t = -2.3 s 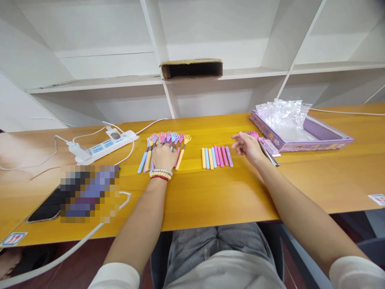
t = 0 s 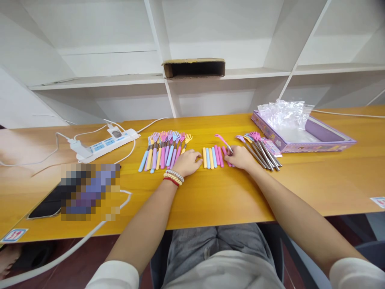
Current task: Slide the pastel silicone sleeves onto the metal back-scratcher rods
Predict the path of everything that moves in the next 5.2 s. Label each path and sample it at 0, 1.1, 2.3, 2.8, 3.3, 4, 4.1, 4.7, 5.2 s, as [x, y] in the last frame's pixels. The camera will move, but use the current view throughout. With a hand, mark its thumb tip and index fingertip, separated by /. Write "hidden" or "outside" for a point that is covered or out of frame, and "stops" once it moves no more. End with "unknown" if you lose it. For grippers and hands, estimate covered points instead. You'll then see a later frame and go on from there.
pink-claw metal back-scratcher rod: [230, 150] [235, 152] [226, 152] [242, 146] [240, 141] [237, 145] [237, 145] [222, 148] [221, 149]
pink silicone sleeve: [226, 154] hidden [219, 161] [200, 147] [207, 159] [202, 159] [202, 159] [192, 154] [193, 156]
left hand: [201, 160]/[201, 158] [201, 160]/[201, 157] [214, 157]/[213, 160] [206, 149]/[207, 144] [212, 158]/[215, 156] [211, 159]/[213, 151] [210, 157]/[213, 151] [199, 154]/[199, 152] [203, 159]/[198, 154]
right hand: [227, 158]/[229, 159] [230, 154]/[235, 155] [218, 164]/[226, 170] [238, 134]/[234, 150] [240, 131]/[235, 141] [229, 144]/[225, 149] [229, 144]/[224, 147] [236, 145]/[238, 140] [236, 143]/[238, 143]

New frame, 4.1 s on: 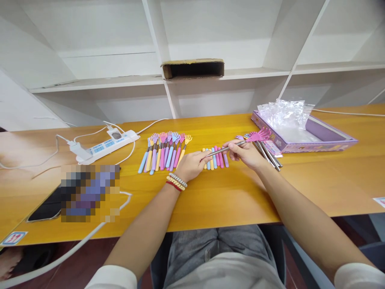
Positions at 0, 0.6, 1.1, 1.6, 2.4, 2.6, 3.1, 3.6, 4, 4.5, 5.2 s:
pink-claw metal back-scratcher rod: [237, 145] [222, 148] [221, 150] [221, 151] [221, 151] [223, 148] [226, 151] [225, 157] [224, 156] [221, 159] [220, 159]
pink silicone sleeve: [202, 160] [192, 154] [193, 157] [193, 158] [198, 159] [197, 155] [195, 157] [202, 160] [205, 160] [206, 161] [209, 162]
left hand: [210, 158]/[213, 152] [199, 154]/[199, 153] [202, 160]/[198, 155] [198, 158]/[194, 160] [202, 160]/[200, 160] [199, 155]/[198, 157] [203, 159]/[204, 158] [201, 164]/[203, 162] [204, 163]/[205, 163] [206, 163]/[206, 164] [209, 164]/[209, 164]
right hand: [229, 145]/[224, 147] [236, 145]/[238, 141] [236, 143]/[238, 143] [234, 144]/[236, 145] [230, 144]/[234, 146] [237, 138]/[241, 141] [241, 145]/[243, 146] [238, 151]/[239, 150] [235, 150]/[236, 153] [229, 159]/[230, 158] [226, 160]/[227, 159]

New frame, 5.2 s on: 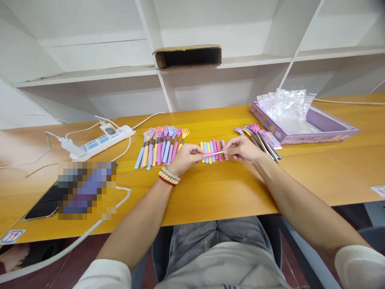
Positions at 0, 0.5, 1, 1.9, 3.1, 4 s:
pink-claw metal back-scratcher rod: [217, 153] [218, 153] [217, 154] [221, 147] [175, 141] [178, 141]
left hand: [206, 158]/[206, 158] [208, 159]/[207, 158] [208, 158]/[207, 158] [212, 156]/[210, 156] [179, 145]/[172, 149] [180, 145]/[175, 147]
right hand: [223, 154]/[224, 153] [223, 155]/[224, 154] [224, 153]/[224, 153] [236, 136]/[232, 137] [227, 139]/[226, 141] [224, 145]/[224, 146]

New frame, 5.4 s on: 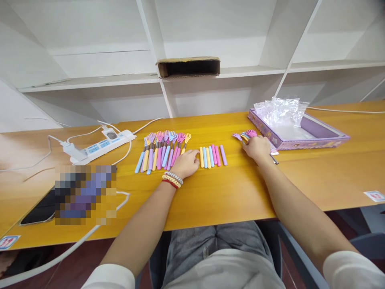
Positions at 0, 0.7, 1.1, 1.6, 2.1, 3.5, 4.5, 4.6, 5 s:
purple-claw metal back-scratcher rod: [248, 148] [242, 137] [230, 146] [230, 150] [223, 152] [237, 144] [234, 145] stops
purple silicone sleeve: [224, 155] [224, 155] [224, 155] [226, 155] [220, 159] [199, 154] [203, 160] stops
left hand: [196, 159]/[200, 153] [197, 160]/[201, 156] [197, 160]/[200, 155] [196, 161]/[200, 155] [209, 159]/[210, 148] [208, 155]/[207, 152] [210, 160]/[211, 157] [210, 160]/[211, 158] [210, 158]/[211, 161]
right hand: [246, 145]/[249, 143] [240, 137]/[240, 136] [223, 149]/[229, 154] [225, 153]/[231, 156] [218, 160]/[220, 164] [234, 134]/[232, 144] [227, 139]/[228, 146] [227, 138]/[227, 147] [237, 132]/[228, 144]

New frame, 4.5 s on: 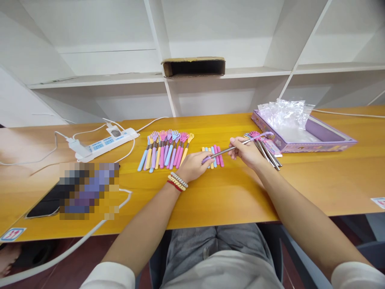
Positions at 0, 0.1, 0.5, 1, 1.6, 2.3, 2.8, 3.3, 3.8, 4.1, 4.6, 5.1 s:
purple-claw metal back-scratcher rod: [238, 146] [237, 146] [237, 145] [234, 142] [231, 144] [231, 146] [229, 147] stops
purple silicone sleeve: [206, 160] [206, 160] [205, 160] [201, 157] [200, 158] [202, 159] [203, 159] [197, 154] [193, 153] stops
left hand: [213, 160]/[214, 157] [213, 160]/[214, 158] [213, 159]/[213, 161] [208, 156]/[208, 158] [205, 158]/[207, 154] [205, 158]/[210, 158] [206, 159]/[208, 154] [202, 155]/[200, 153] [195, 153]/[192, 149] stops
right hand: [231, 139]/[231, 147] [231, 139]/[230, 147] [241, 133]/[231, 145] [259, 124]/[253, 134] [247, 129]/[248, 142] [249, 129]/[246, 140] [242, 131]/[243, 143] unknown

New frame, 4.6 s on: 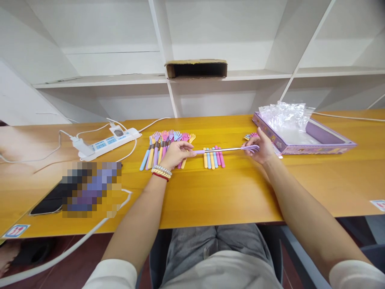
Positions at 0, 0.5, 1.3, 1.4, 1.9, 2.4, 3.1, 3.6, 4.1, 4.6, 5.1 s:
purple-claw metal back-scratcher rod: [230, 149] [229, 149] [228, 152] [227, 153] [225, 155] [223, 153] [223, 157] [223, 158] [224, 159] [226, 161] [226, 162]
purple silicone sleeve: [196, 153] [197, 152] [197, 154] [198, 155] [203, 157] [199, 154] [205, 159] [206, 159] [208, 160] [211, 163] [213, 165]
left hand: [197, 154]/[192, 149] [198, 154]/[193, 149] [198, 155]/[194, 150] [199, 156]/[196, 151] [203, 157]/[201, 152] [198, 156]/[195, 150] [207, 160]/[205, 155] [211, 160]/[210, 158] [211, 162]/[212, 158] [213, 167]/[205, 174] [215, 166]/[205, 175]
right hand: [260, 125]/[250, 145] [254, 128]/[249, 143] [247, 135]/[242, 148] [244, 139]/[241, 150] [240, 149]/[235, 154] [242, 148]/[230, 154] [235, 146]/[232, 159] [233, 150]/[231, 159] [234, 153]/[232, 161] [232, 157]/[227, 161] [231, 165]/[230, 162]

